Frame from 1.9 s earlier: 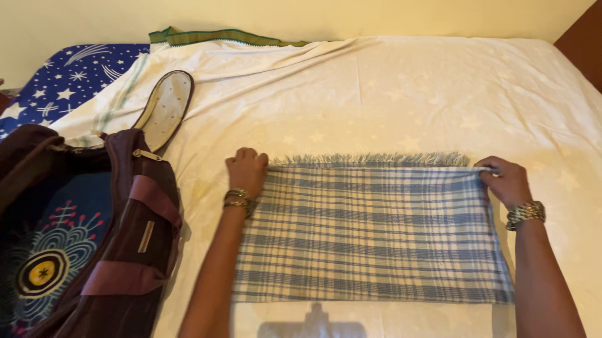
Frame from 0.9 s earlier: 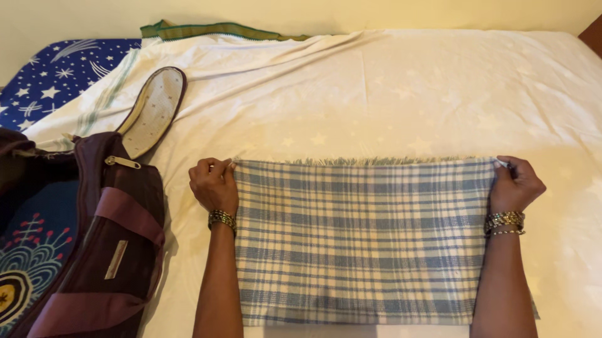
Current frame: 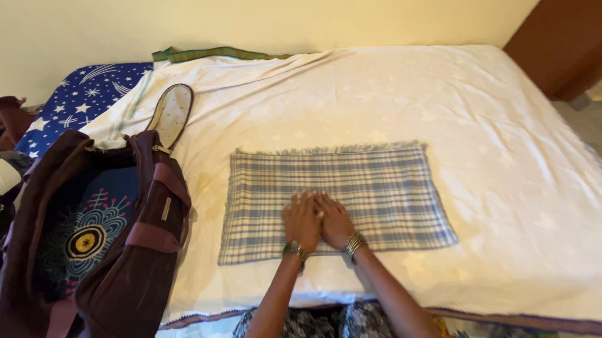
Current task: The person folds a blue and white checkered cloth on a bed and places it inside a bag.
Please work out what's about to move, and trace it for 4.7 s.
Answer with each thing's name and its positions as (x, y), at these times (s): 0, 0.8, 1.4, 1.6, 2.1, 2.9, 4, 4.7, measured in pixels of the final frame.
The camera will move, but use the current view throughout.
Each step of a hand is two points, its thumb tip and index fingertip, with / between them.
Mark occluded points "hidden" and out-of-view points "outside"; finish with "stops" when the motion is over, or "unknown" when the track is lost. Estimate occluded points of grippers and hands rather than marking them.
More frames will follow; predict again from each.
blue and white checkered cloth: (334, 195) (334, 201) (345, 212) (340, 223) (325, 219) (304, 223) (296, 219) (296, 219)
left hand: (316, 209)/(301, 186) (244, 261)/(238, 245) (210, 262)/(214, 254) (214, 287)/(219, 277) (226, 286)/(234, 273) (237, 289)/(246, 272) (337, 265)/(330, 239) (325, 298)/(321, 271)
right hand: (329, 211)/(322, 192) (441, 233)/(460, 242) (481, 224)/(491, 230) (462, 255)/(468, 258) (410, 220)/(414, 216) (312, 265)/(318, 262) (325, 175)/(335, 157) (308, 241)/(309, 217)

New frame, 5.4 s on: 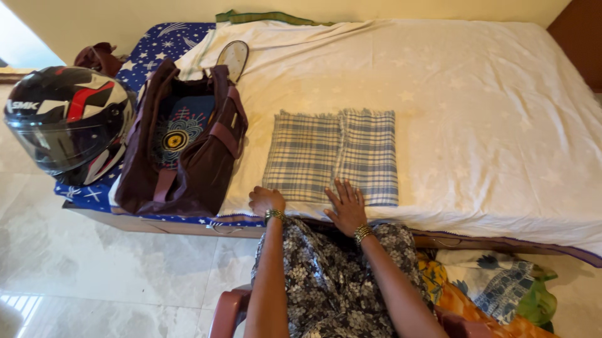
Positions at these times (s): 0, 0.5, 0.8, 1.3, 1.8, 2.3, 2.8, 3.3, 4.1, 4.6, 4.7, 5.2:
blue and white checkered cloth: (331, 157) (357, 150) (362, 160) (367, 156) (367, 157) (369, 158) (368, 156) (369, 159) (365, 154) stops
left hand: (274, 190)/(259, 192) (374, 175)/(377, 164) (393, 208)/(393, 192) (339, 197)/(341, 186) (344, 202)/(341, 182) (337, 203)/(346, 188) (338, 205)/(345, 192) (341, 208)/(343, 197) (343, 211)/(345, 202) (340, 211)/(343, 200) stops
right hand: (325, 210)/(327, 189) (325, 218)/(330, 197) (327, 222)/(333, 203) (339, 216)/(342, 204) (397, 189)/(407, 189) (401, 196)/(401, 188) (356, 170)/(370, 157) (394, 131)/(411, 128) (357, 145)/(372, 126) (348, 126)/(356, 114) (347, 128)/(356, 115) (348, 176)/(355, 159)

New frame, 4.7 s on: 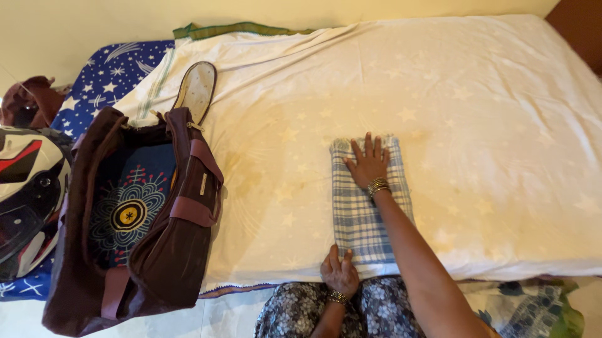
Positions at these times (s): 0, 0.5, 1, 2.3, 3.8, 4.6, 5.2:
blue and white checkered cloth: (368, 199) (368, 199) (368, 199) (368, 199) (368, 199) (350, 234) (340, 210)
left hand: (345, 260)/(348, 249) (344, 269)/(347, 251) (379, 241)/(381, 218) (367, 175)/(344, 152) (353, 238)/(341, 217) (322, 256)/(319, 240) (303, 231)/(289, 210)
right hand: (345, 159)/(353, 140) (353, 223)/(359, 200) (364, 248)/(365, 222) (360, 258)/(362, 232) (358, 269)/(367, 237) (352, 241)/(343, 233) (407, 196)/(424, 185)

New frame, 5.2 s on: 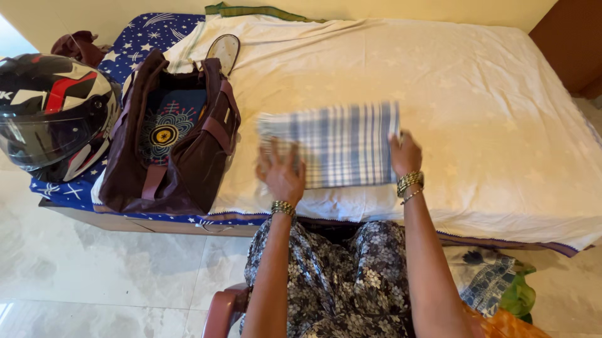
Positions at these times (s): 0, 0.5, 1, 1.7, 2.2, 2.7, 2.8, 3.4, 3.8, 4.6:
blue and white checkered cloth: (331, 146) (340, 159) stops
left hand: (300, 162)/(291, 145) (312, 178)/(308, 161) (358, 165)/(349, 144) (334, 161)/(325, 143) (309, 177)/(303, 158) (299, 187)/(286, 168) (294, 187)/(282, 171) (324, 200)/(311, 173) (327, 210)/(321, 186) (331, 207)/(314, 172)
right hand: (385, 142)/(400, 137) (389, 175)/(397, 165) (388, 177)/(404, 166) (361, 161)/(372, 147) (372, 179)/(383, 164) (378, 188)/(391, 171) (377, 189)/(391, 171) (340, 174)/(351, 159) (279, 155)/(291, 135) (250, 191)/(261, 166)

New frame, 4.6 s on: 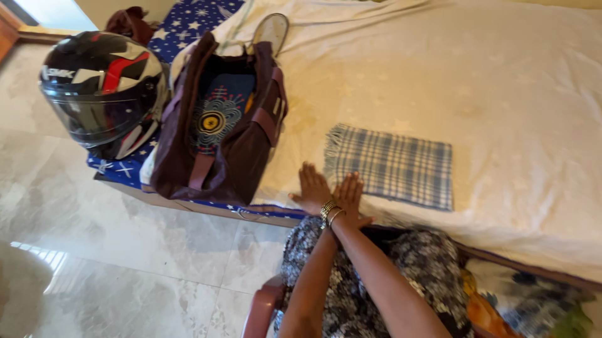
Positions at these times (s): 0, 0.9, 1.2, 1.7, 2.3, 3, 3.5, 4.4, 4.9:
left hand: (374, 219)/(360, 179) (354, 198)/(338, 177) (378, 209)/(386, 187) (372, 213)/(381, 189) (372, 196)/(368, 178) (373, 172)/(368, 154) stops
right hand: (291, 192)/(304, 167) (407, 208)/(425, 187) (385, 207)/(398, 184) (385, 216)/(395, 191) (409, 202)/(427, 191) (412, 151)/(438, 136) (420, 175)/(442, 162) (393, 177)/(411, 159) (378, 148)/(395, 132)

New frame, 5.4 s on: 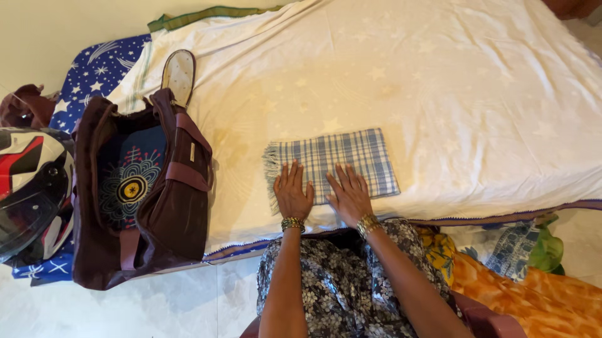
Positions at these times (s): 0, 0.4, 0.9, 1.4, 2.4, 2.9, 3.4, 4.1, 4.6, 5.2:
right hand: (326, 195)/(330, 172) (345, 183)/(346, 166) (349, 140)/(356, 123) (356, 175)/(361, 155) (350, 135)/(359, 119) (353, 168)/(364, 148) (331, 195)/(343, 172) (318, 138)/(324, 119) (317, 199)/(317, 178) (378, 164)/(387, 148)

